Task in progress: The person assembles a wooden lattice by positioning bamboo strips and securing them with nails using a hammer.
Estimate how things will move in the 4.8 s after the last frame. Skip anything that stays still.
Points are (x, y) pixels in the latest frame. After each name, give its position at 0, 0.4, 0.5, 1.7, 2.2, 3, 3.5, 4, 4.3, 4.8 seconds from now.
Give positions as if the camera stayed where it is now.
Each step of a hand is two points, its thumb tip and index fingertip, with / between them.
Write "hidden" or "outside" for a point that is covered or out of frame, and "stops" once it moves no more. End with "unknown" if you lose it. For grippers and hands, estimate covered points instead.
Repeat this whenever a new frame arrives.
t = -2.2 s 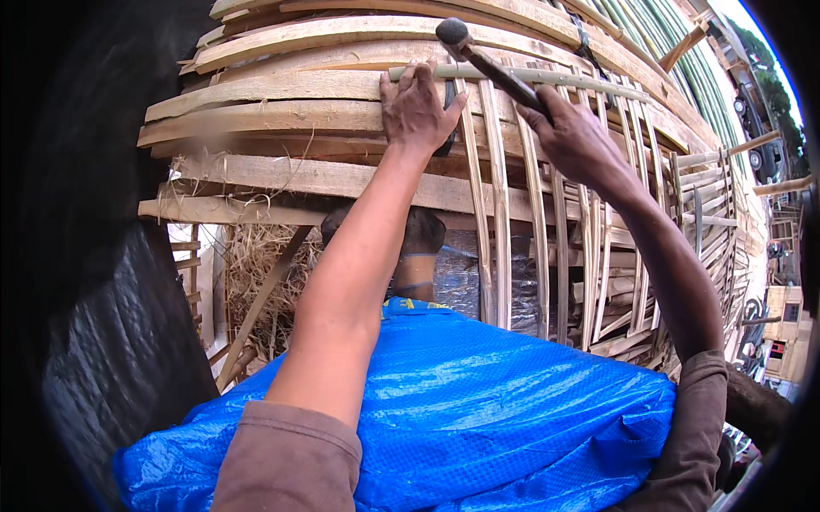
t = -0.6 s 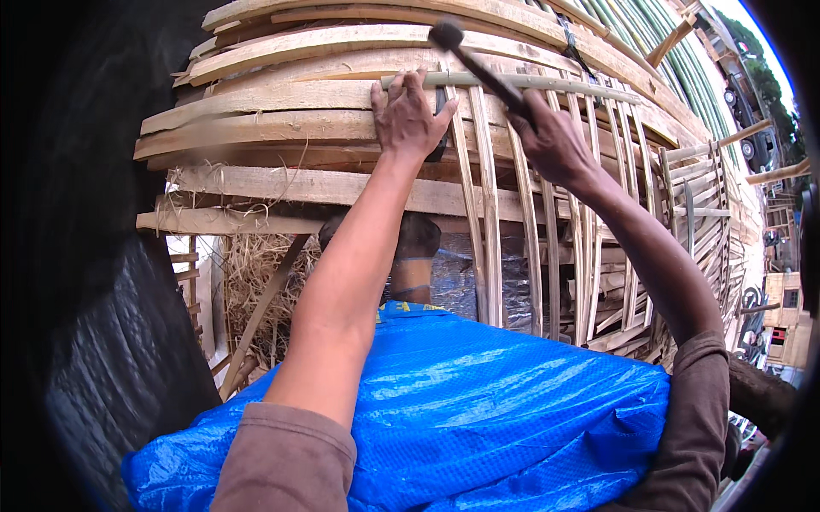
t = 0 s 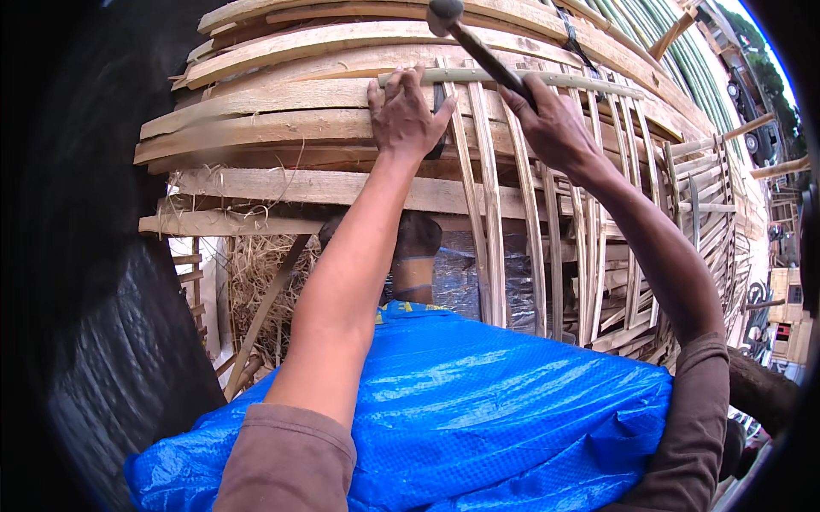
hammer with dark handle: (493, 67) (515, 60) (528, 42) (647, 317) (642, 341) (620, 326) (595, 313) (575, 279) (547, 237) (541, 234)
bamboo lattice panel: (557, 207) (560, 210) (557, 207) (564, 195) (677, 161) (573, 36) (528, 60) (551, 67) (548, 64) (541, 59)
left hand: (456, 100)/(417, 65) (459, 101)/(418, 67) (456, 101)/(416, 65) (454, 73)/(425, 56) unknown
right hand: (505, 91)/(522, 106) (518, 75)/(530, 99) (525, 62)/(534, 89) (621, 365)/(619, 366) (601, 392)/(597, 388) (574, 380)/(572, 370) (575, 344)/(569, 342) (562, 313)/(555, 316) (543, 274)/(552, 260) (535, 276)/(542, 265)

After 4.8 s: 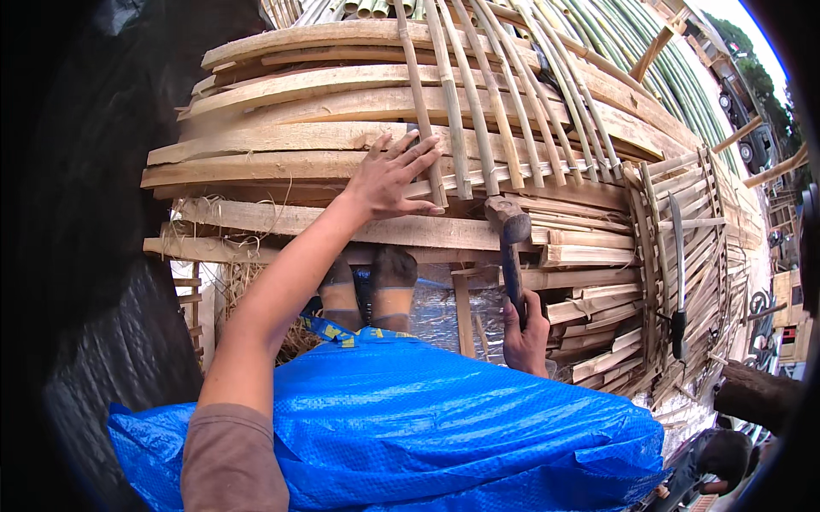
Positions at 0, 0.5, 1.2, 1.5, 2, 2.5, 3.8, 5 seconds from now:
hammer with dark handle: (511, 262) (477, 225) (491, 219) (496, 206) (493, 206) (482, 221) (485, 221) (474, 324)
bamboo lattice panel: (506, 92) (505, 101) (504, 115) (505, 119) (505, 122) (508, 135) (506, 135) (508, 99)
left hand: (435, 216)/(438, 151) (448, 213)/(442, 145) (455, 207)/(441, 143) (451, 202)/(438, 138) (453, 208)/(442, 142) (459, 205)/(438, 145) (449, 206)/(430, 140) (450, 170)/(449, 134)
right hand: (505, 303)/(514, 292) (482, 262)/(491, 256) (495, 262)/(504, 252) (501, 242)/(510, 240) (494, 242)/(496, 246) (480, 252)/(477, 268) (488, 242)/(477, 260) (484, 360)/(500, 337)

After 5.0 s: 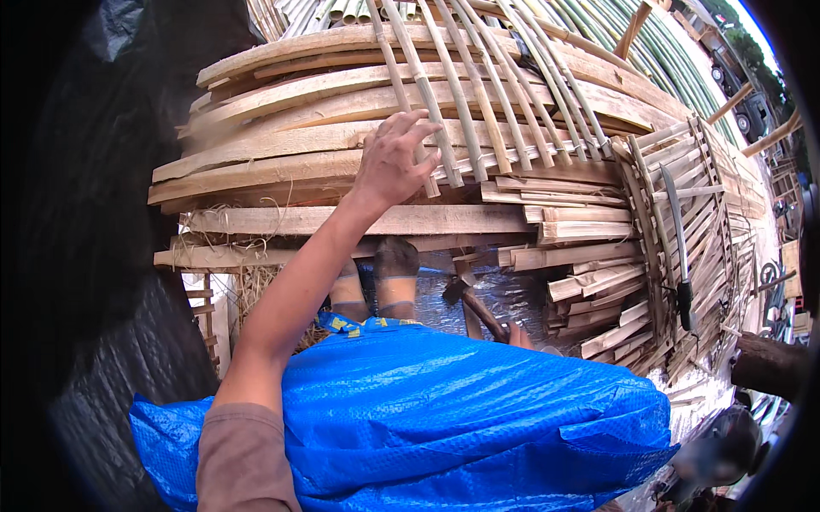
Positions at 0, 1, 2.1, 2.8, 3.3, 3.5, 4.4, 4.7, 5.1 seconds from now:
hammer with dark handle: (482, 311) (488, 197) (491, 190) (487, 191) (481, 206) (501, 193) (481, 207) (487, 214) (489, 212)
bamboo lattice panel: (487, 87) (492, 102) (507, 119) (515, 127) (513, 133) (534, 131) (514, 129) stops
left hand: (439, 161)/(435, 127) (465, 190)/(448, 133) stops
right hand: (494, 346)/(509, 322) (495, 231)/(504, 221) (498, 211)/(504, 204) (495, 215)/(500, 207) (486, 218)/(495, 208) (504, 215)/(506, 207) (487, 220)/(495, 211) (487, 222)/(491, 219) (500, 211)/(490, 227)

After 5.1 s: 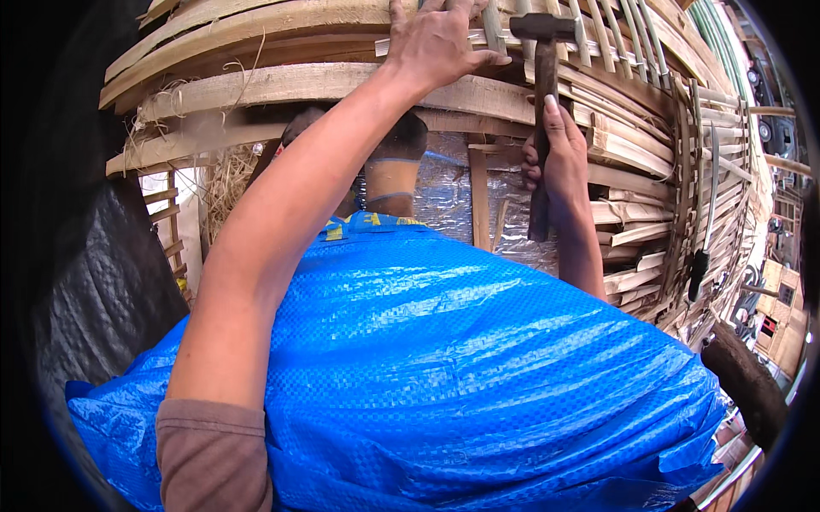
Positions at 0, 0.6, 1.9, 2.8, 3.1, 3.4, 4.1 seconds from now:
hammer with dark handle: (545, 96) (538, 103) (553, 248) stops
bamboo lattice panel: (577, 13) outside outside outside outside outside outside
left hand: (506, 58)/outside (501, 60)/outside (564, 189)/(594, 29) (545, 181)/(572, 68) (548, 182)/(562, 89) (540, 83)/(539, 81) (564, 70)/(556, 49)
right hand: (553, 101)/(531, 118) (542, 107)/(521, 124) (504, 180)/(543, 140) (488, 173)/(523, 142) (494, 167)/(525, 155) (537, 133)/(570, 98) (328, 181)/(314, 40)

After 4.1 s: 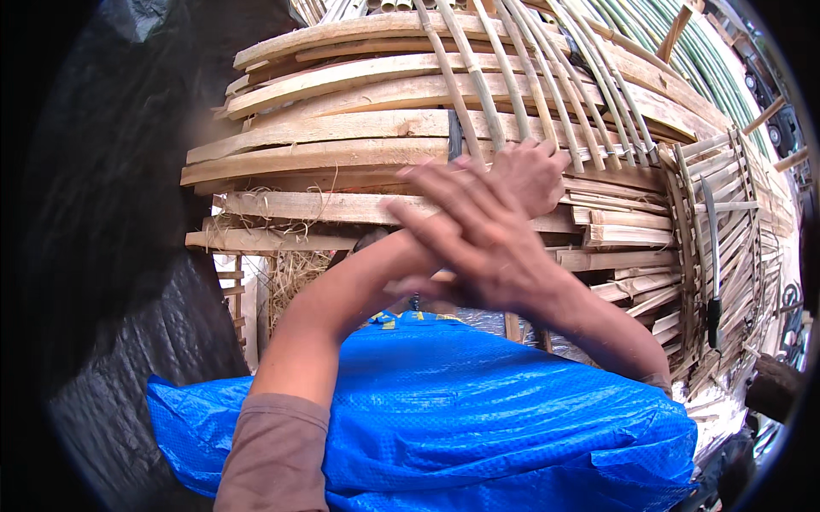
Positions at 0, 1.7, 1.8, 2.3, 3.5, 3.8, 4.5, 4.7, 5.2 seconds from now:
left hand: (558, 183)/(551, 165) (449, 186)/(451, 166) (453, 180)/(453, 161) (461, 166)/(460, 154) (463, 171)/(483, 131) (458, 173)/(472, 128) (456, 182)/(454, 145) (437, 197)/(431, 174) (445, 190)/(450, 167)
right hand: (399, 286)/(389, 204) (508, 301)/(511, 294) (504, 309)/(506, 302) (474, 338)/(473, 329) (476, 328)/(480, 321) stops

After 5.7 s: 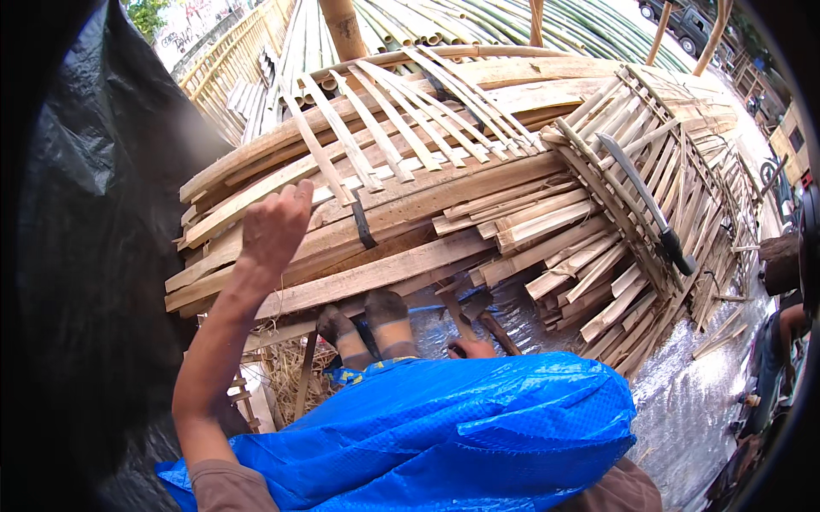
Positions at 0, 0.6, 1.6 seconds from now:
bamboo lattice panel: (410, 118) outside (502, 167)

